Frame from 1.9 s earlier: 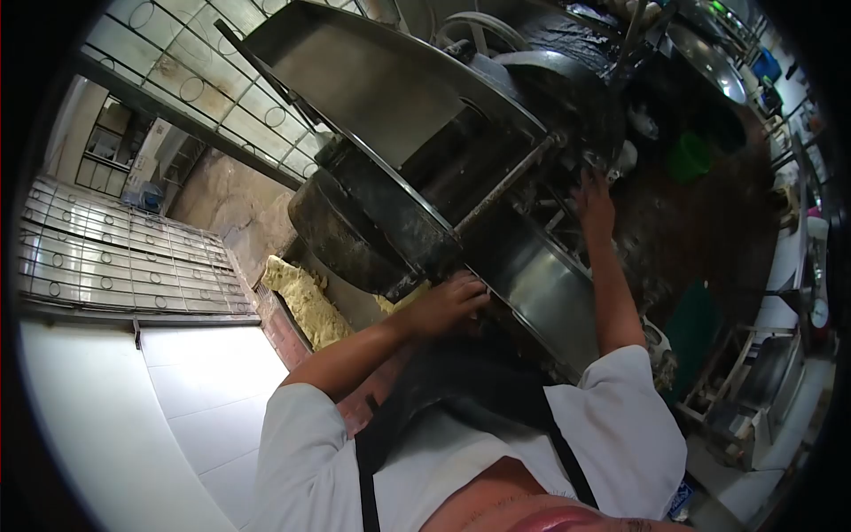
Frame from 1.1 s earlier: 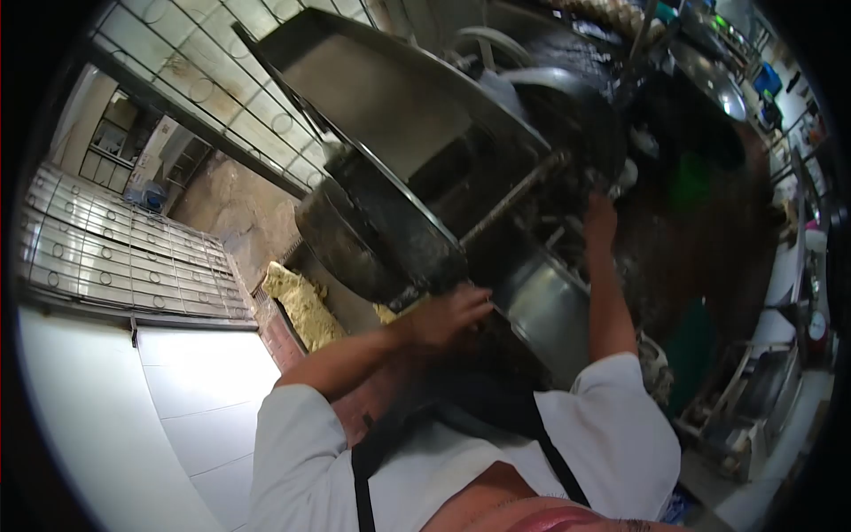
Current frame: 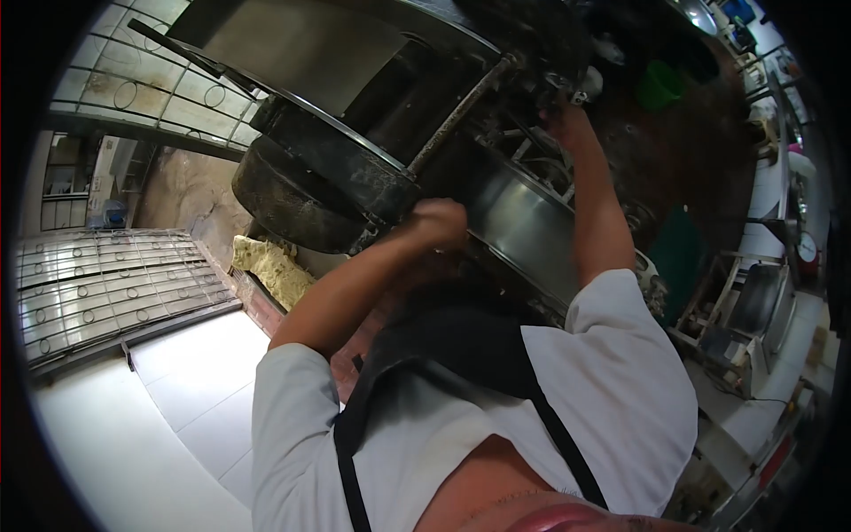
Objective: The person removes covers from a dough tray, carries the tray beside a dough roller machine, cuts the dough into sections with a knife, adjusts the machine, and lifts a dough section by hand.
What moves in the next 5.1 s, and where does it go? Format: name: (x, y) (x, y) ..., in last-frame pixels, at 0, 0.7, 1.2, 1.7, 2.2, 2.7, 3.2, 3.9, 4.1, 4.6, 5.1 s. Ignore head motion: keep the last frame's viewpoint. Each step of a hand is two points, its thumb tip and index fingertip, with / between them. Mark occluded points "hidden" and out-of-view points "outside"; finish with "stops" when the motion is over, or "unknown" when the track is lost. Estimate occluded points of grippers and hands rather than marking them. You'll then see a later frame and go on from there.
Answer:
dark metal adjustment knob: hidden hidden hidden hidden hidden hidden hidden (426, 215) (438, 231) (435, 232) (433, 239)
dark metal adjustment knob: (556, 101) (552, 91) (554, 94) (553, 96) (554, 93) hidden hidden (542, 89) (556, 91) (549, 97) (542, 97)
left hand: (472, 236)/(457, 236) (462, 269)/(467, 231) (462, 247)/(463, 231) (463, 255)/(465, 219) (454, 259)/(462, 227) unknown
right hand: (553, 100)/(550, 100) (541, 113)/(551, 90) (549, 99)/(558, 88) (562, 87)/(548, 95) (564, 84)/(545, 94) unknown

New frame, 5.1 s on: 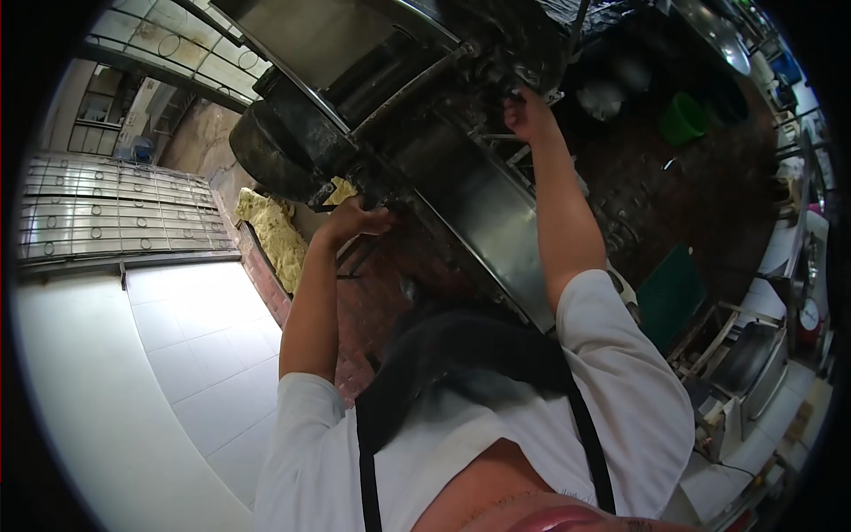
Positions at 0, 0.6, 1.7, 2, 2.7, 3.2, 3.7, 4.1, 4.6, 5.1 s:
left hand: (383, 211)/(382, 207) (386, 199)/(384, 205) (394, 211)/(386, 210) (388, 202)/(385, 209) (388, 208)/(387, 204) (390, 200)/(384, 209) (382, 194)/(388, 204) stops
right hand: (513, 90)/(507, 97) (520, 89)/(506, 98) (511, 99)/(532, 90) (514, 88)/(508, 98) (516, 87)/(507, 97) (508, 94)/(511, 102) (512, 101)/(526, 84) (516, 102)/(523, 80) (516, 102)/(522, 80) (440, 50)/(440, 30)

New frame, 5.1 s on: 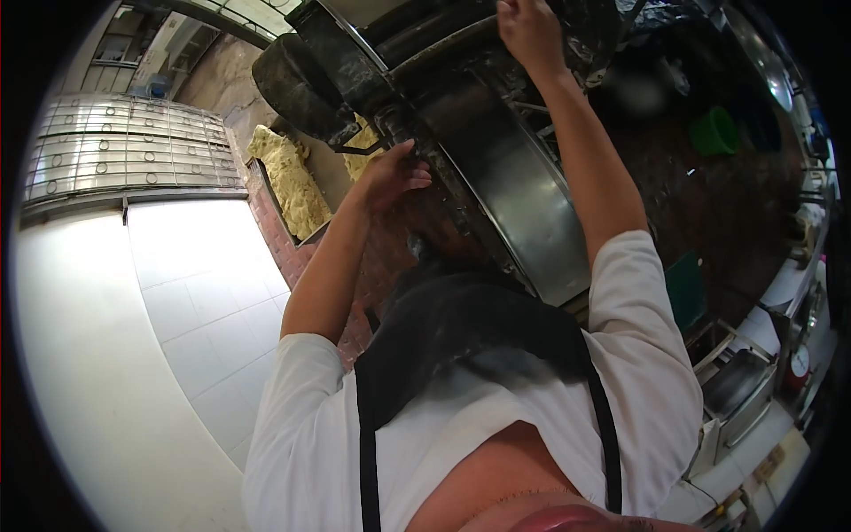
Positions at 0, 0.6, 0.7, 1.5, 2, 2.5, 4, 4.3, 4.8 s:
left hand: (408, 140)/(419, 152) (415, 27)/(412, 27) (416, 29)/(413, 31) (428, 12)/(422, 8) (220, 449)/(224, 446) (360, 304)/(360, 296) (319, 302)/(318, 296) (252, 196)/(259, 202) (359, 36)/(341, 50)
right hand: (502, 3)/outside (435, 13)/(437, 12) (436, 13)/(437, 12) (430, 5)/outside (449, 164)/(452, 138) (504, 340)/(508, 343) (438, 266)/(447, 260) (413, 137)/(426, 122) outside

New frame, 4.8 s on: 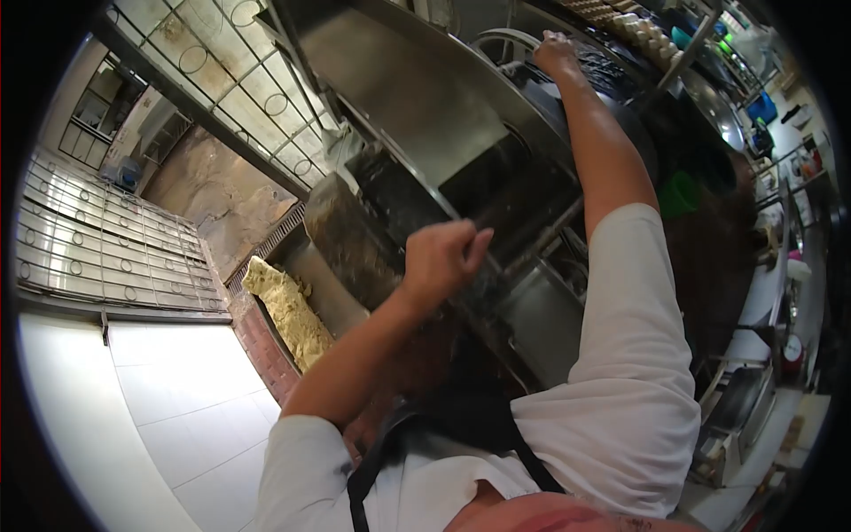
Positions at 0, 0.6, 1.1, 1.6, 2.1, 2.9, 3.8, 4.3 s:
left hand: (487, 234)/(462, 246) (482, 232)/(467, 243) (481, 232)/(465, 241) (482, 233)/(465, 243) (484, 231)/(464, 242) (288, 346)/(296, 349) (255, 284)/(265, 289) (259, 282)/(268, 285)
right hand: (541, 45)/(544, 34) (536, 46)/(537, 45) (573, 85)/(572, 86) (520, 33)/(534, 29) outside (272, 379)/(286, 329) (303, 348)/(324, 327) (302, 345)/(326, 326)

